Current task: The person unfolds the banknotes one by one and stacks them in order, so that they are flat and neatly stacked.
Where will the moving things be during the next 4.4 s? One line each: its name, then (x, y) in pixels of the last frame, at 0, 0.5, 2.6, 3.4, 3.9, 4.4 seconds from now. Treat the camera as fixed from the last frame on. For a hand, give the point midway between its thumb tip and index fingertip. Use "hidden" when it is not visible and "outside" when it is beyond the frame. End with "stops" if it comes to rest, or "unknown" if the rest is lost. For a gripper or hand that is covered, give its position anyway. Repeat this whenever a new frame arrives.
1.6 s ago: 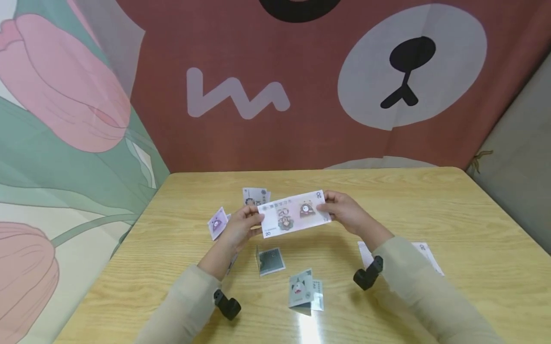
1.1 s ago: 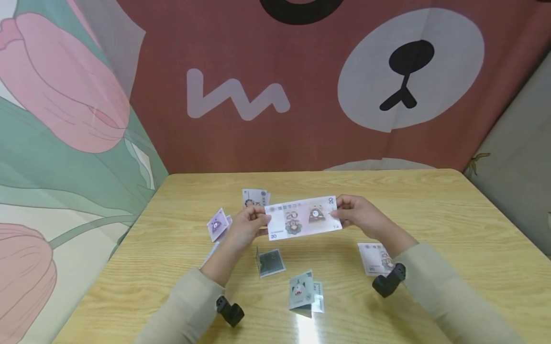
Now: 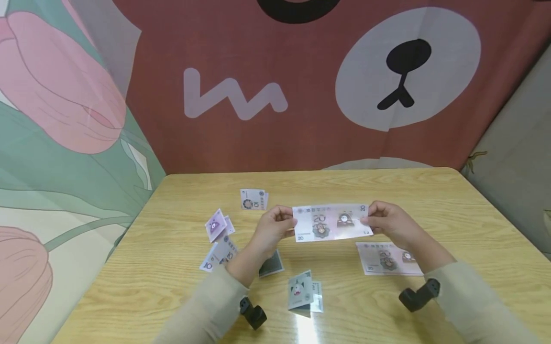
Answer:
pinkish 20 banknote: (332, 223) (350, 230) (401, 251) (400, 254) stops
left hand: (298, 219) (315, 224) (366, 247) (367, 250) stops
right hand: (366, 220) (384, 228) (434, 251) stops

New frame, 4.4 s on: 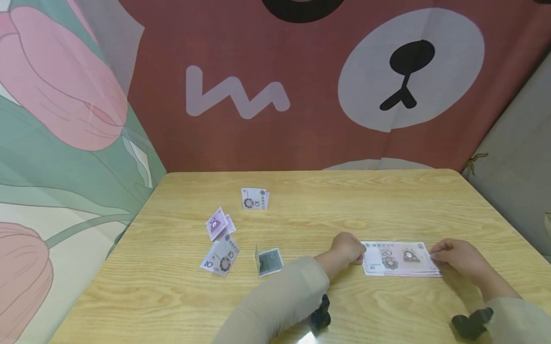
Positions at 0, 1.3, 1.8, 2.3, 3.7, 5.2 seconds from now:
left hand: (364, 252) (362, 235) (346, 228) (318, 222) (242, 224) (213, 237)
right hand: (437, 254) (407, 232) (377, 219) (349, 215) (296, 212) (245, 233)

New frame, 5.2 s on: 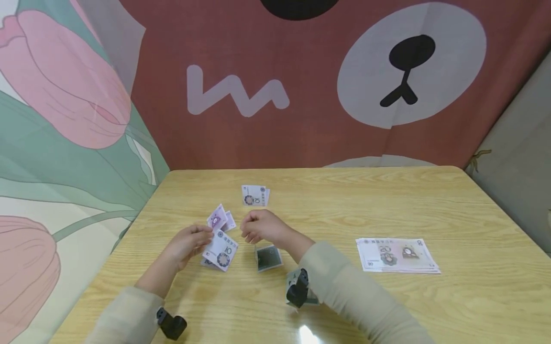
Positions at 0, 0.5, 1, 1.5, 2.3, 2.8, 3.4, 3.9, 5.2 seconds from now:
blue 10 banknote: (221, 250) (225, 252) (225, 253) (218, 243) (214, 234) (218, 229) (233, 226) (247, 222) (302, 222)
left hand: (213, 233) (220, 239) (220, 241) (213, 233) (208, 225) (209, 217) (219, 209) (229, 208) (271, 220)
right hand: (244, 229) (241, 229) (239, 230) (235, 222) (233, 214) (235, 216) (256, 224) (278, 224) (335, 215)

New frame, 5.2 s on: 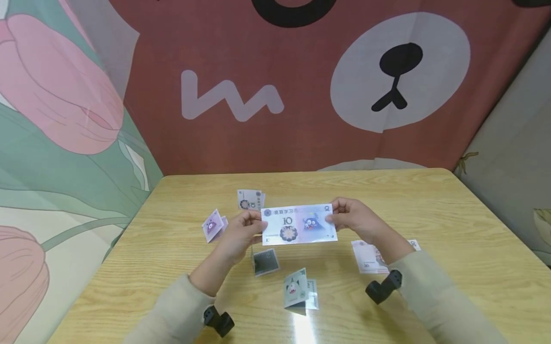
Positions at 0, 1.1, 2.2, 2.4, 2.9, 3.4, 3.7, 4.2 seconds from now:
blue 10 banknote: (299, 225) (337, 234) (382, 243) (386, 245) (391, 249) (392, 252) stops
left hand: (267, 223) (307, 229) (353, 237) (356, 239) (361, 243) (363, 248) (362, 249) (358, 251)
right hand: (330, 217) (371, 226) (415, 235) (418, 237) (422, 242) (426, 247) stops

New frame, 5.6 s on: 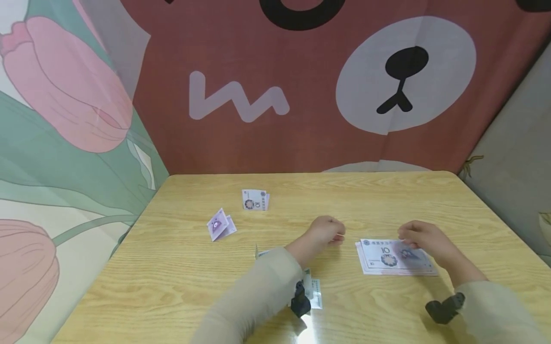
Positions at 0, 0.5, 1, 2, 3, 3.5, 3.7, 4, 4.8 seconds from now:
blue 10 banknote: (256, 200) (256, 200) (256, 200) (256, 200) (256, 200) (255, 201) (257, 201) (260, 203) (277, 196)
folded purple banknote: (220, 225) (220, 225) (220, 225) (220, 225) (220, 225) (207, 213) (208, 212) (212, 218) (212, 218)
left hand: (347, 230) (332, 221) (306, 214) (262, 213) (246, 199) (244, 195) (247, 194) (251, 196) (265, 192)
right hand: (402, 232) (365, 220) (340, 216) (305, 210) (286, 205) (279, 205) (279, 205) (277, 204) (291, 195)

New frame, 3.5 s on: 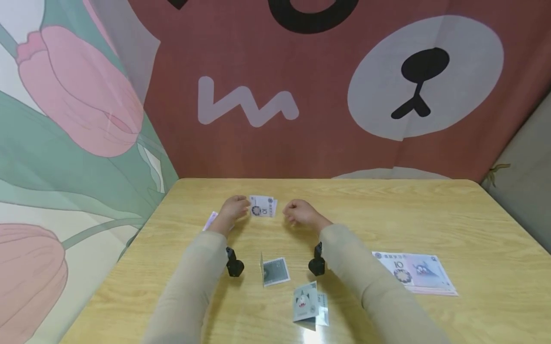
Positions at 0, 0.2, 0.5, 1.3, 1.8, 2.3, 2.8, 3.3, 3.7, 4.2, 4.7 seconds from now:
blue 10 banknote: (263, 206) (264, 207) (267, 209) (284, 204) (286, 203) (295, 207) (312, 211) (329, 227) (342, 233) (362, 240) (377, 247)
left hand: (252, 200) (254, 200) (259, 201) (272, 199) (271, 195) (270, 198) (283, 208) (301, 218) (312, 226) (329, 233) (343, 241)
right hand: (286, 212) (286, 212) (285, 211) (299, 202) (303, 214) (315, 218) (337, 215) (357, 227) (373, 232) (398, 240) (415, 246)

